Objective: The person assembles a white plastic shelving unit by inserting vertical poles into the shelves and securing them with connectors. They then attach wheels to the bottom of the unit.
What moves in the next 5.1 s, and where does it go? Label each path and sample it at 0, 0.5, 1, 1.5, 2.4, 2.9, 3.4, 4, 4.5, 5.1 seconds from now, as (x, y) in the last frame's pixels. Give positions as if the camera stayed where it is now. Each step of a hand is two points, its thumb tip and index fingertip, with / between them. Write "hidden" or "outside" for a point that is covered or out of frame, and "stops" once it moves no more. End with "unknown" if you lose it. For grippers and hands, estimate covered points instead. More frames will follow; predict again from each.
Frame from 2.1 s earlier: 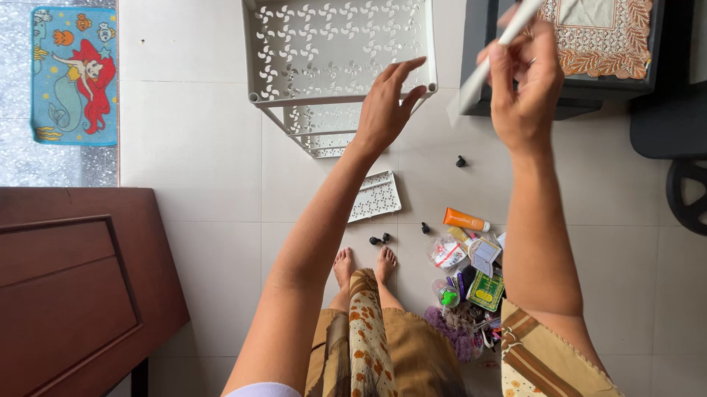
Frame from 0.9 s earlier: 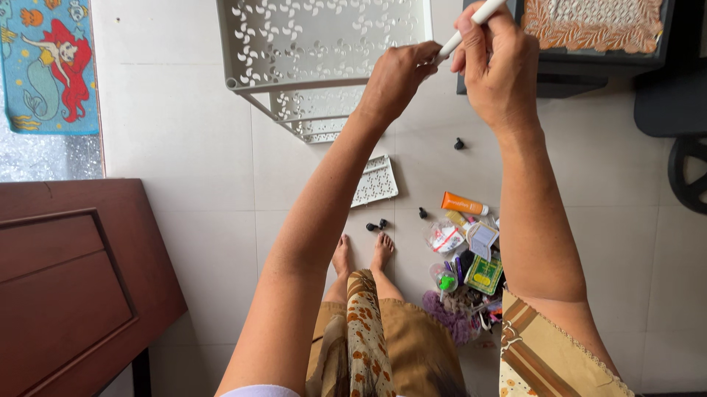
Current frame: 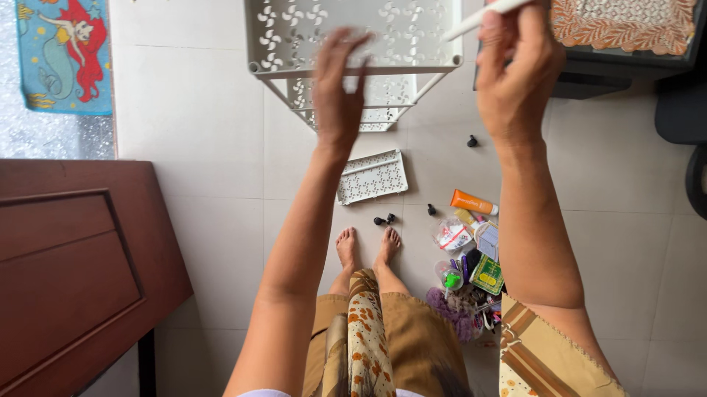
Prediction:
white plastic pole: (486, 14) (268, 50) (229, 56) (239, 55) hidden hidden hidden hidden hidden (247, 113)
white plastic pole: (369, 167) (369, 167) (369, 167) (369, 167) (369, 167) (369, 167) (369, 167) (375, 183) (378, 197) (414, 184)
left hand: (370, 60)/(367, 34) (274, 93)/(262, 73) (275, 92)/(263, 72) (278, 92)/(265, 72) (331, 142)/(329, 136) (367, 185)/(368, 179) (364, 188)/(365, 182) (354, 189)/(356, 182) (364, 191)/(362, 182) (420, 167)/(421, 148)
right hand: (494, 14)/(494, 15) (274, 56)/(275, 42) (247, 53)/(248, 41) (255, 58)/(258, 51) (344, 138)/(345, 136) (393, 186)/(394, 185) (391, 182)/(391, 181) (391, 182)/(390, 179) (399, 207)/(396, 200) (413, 186)/(414, 182)

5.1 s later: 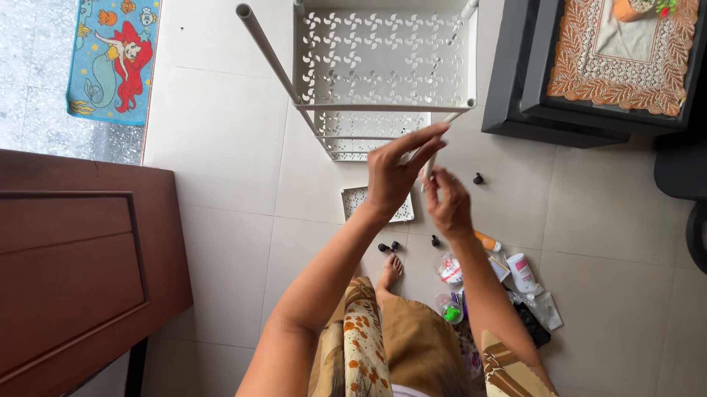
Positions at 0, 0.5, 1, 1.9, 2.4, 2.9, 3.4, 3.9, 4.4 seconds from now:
white plastic pole: (268, 55) (268, 55) (268, 55) (268, 55) (268, 55) (268, 55) (268, 55) (233, 79) (198, 33)
white plastic pole: (431, 161) (544, 84) (553, 55) (536, 63) (538, 63) (492, 111) stops
left hand: (438, 143)/(441, 121) (527, 91)/(544, 56) (540, 60)/(549, 32) (468, 98)/(466, 74) (444, 102)/(452, 96) (319, 129)/(297, 106) (302, 116)/(275, 83) (293, 110)/(290, 104) (288, 98)/(276, 60)
right hand: (425, 176)/(427, 172) (490, 108)/(490, 92) (511, 69)/(512, 61) (489, 84)/(503, 66) (488, 84)/(496, 83) (468, 128)/(474, 116) (296, 98)/(288, 78) (267, 103)/(270, 96) outside

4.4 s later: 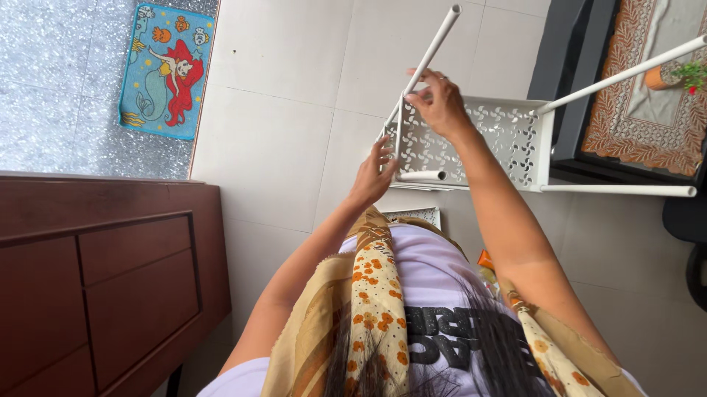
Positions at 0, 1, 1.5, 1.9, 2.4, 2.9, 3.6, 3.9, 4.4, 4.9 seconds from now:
white plastic pole: (430, 54) (434, 50) (470, 94) (449, 65) (432, 42) (431, 50) stops
left hand: (394, 164)/(387, 133) (391, 148)/(394, 119) (394, 125)/(399, 98) (390, 119)/(396, 95) (390, 121)/(396, 95) (387, 120)/(389, 102) (489, 194)/(500, 194) (492, 199)/(506, 198) (488, 195)/(504, 193) (498, 191)/(505, 190)
right hand: (409, 96)/(412, 74) (462, 79)/(467, 80) (476, 97)/(480, 100) (450, 56)/(454, 47) (425, 39)/(429, 43) (448, 167)/(447, 158) (566, 114)/(566, 109) (561, 113)/(561, 114) (560, 107)/(559, 109) (575, 123)/(577, 116)

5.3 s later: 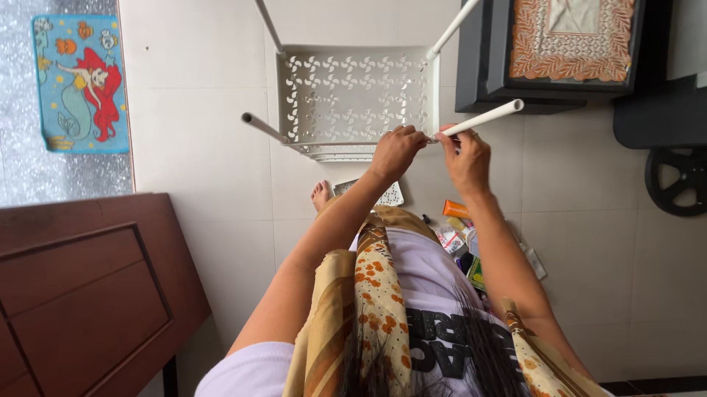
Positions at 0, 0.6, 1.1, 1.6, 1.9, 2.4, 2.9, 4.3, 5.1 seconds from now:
white plastic pole: (266, 129) (266, 129) (266, 129) (266, 129) (266, 129) (273, 148) (299, 142) (313, 141) (279, 134)
white plastic pole: (479, 120) (476, 150) (482, 153) (453, 120) (493, 116) stops
left hand: (425, 144)/(423, 142) (420, 141)/(420, 138) (420, 140)/(420, 138) (419, 140)/(419, 137) (400, 152)/(402, 138) (295, 153)/(282, 144) (309, 150)/(300, 143) (311, 151)/(264, 128) (308, 150)/(275, 128)
right hand: (438, 134)/(443, 130) (499, 157)/(494, 147) (499, 159)/(498, 157) (460, 114)/(471, 111) (458, 104)/(477, 80) (295, 154)/(286, 140) (297, 151)/(292, 148) (321, 145)/(328, 141) (255, 147)/(253, 132)

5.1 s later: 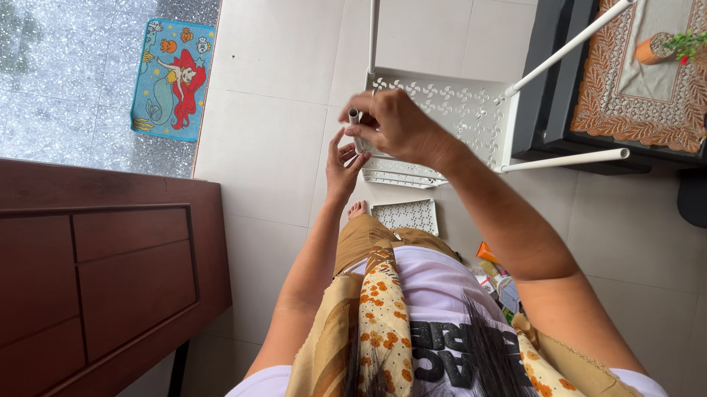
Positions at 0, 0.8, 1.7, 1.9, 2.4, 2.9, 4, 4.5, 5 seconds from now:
white plastic pole: (563, 161) (563, 161) (563, 161) (563, 161) (563, 161) (563, 161) (541, 141) (590, 119) (561, 179)
white plastic pole: (373, 29) (373, 29) (376, 15) stops
left hand: (370, 155)/(343, 130) (358, 162)/(353, 129) (369, 71)/(370, 55) (365, 67)/(366, 49) (366, 67)/(371, 48) (334, 88)/(333, 79) (479, 159)/(489, 156) stops
right hand: (345, 131)/(347, 119) (376, 135)/(372, 108) (373, 41)/(384, 38) (479, 57)/(489, 56) (513, 54)/(518, 54) (457, 124)/(462, 120) (521, 148)/(525, 142) (540, 138)/(541, 138) (593, 192)/(590, 186)

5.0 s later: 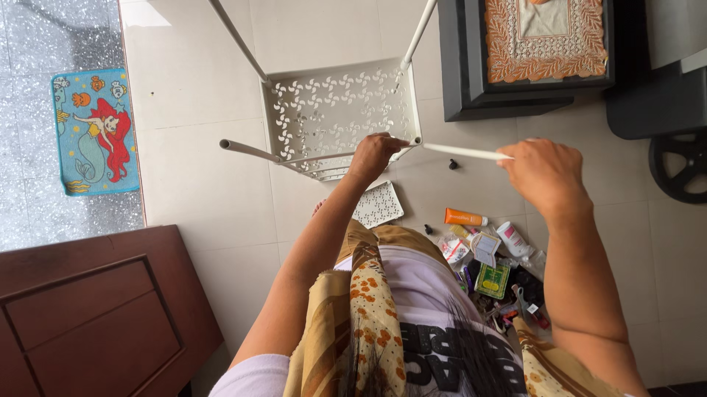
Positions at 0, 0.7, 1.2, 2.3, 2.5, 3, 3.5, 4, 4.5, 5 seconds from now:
white plastic pole: (475, 153) (446, 136) (444, 113) (460, 135) (463, 141) stops
left hand: (399, 146)/(408, 142) (398, 145)/(407, 142) (398, 146)/(408, 141) (384, 162)/(394, 158) (369, 169)/(371, 164) (343, 163)/(346, 161) (336, 134)/(315, 105) (347, 147)/(333, 117) (358, 174)/(359, 155) (352, 168)/(358, 165)
right hand: (502, 161)/(500, 155) (468, 137)/(472, 137) (444, 102)/(443, 104) (432, 154)/(435, 147) (415, 182)/(432, 177) (402, 158)/(408, 169) (377, 123)/(386, 92) (376, 142)/(380, 119) (374, 173)/(369, 156) (370, 165)/(367, 150)

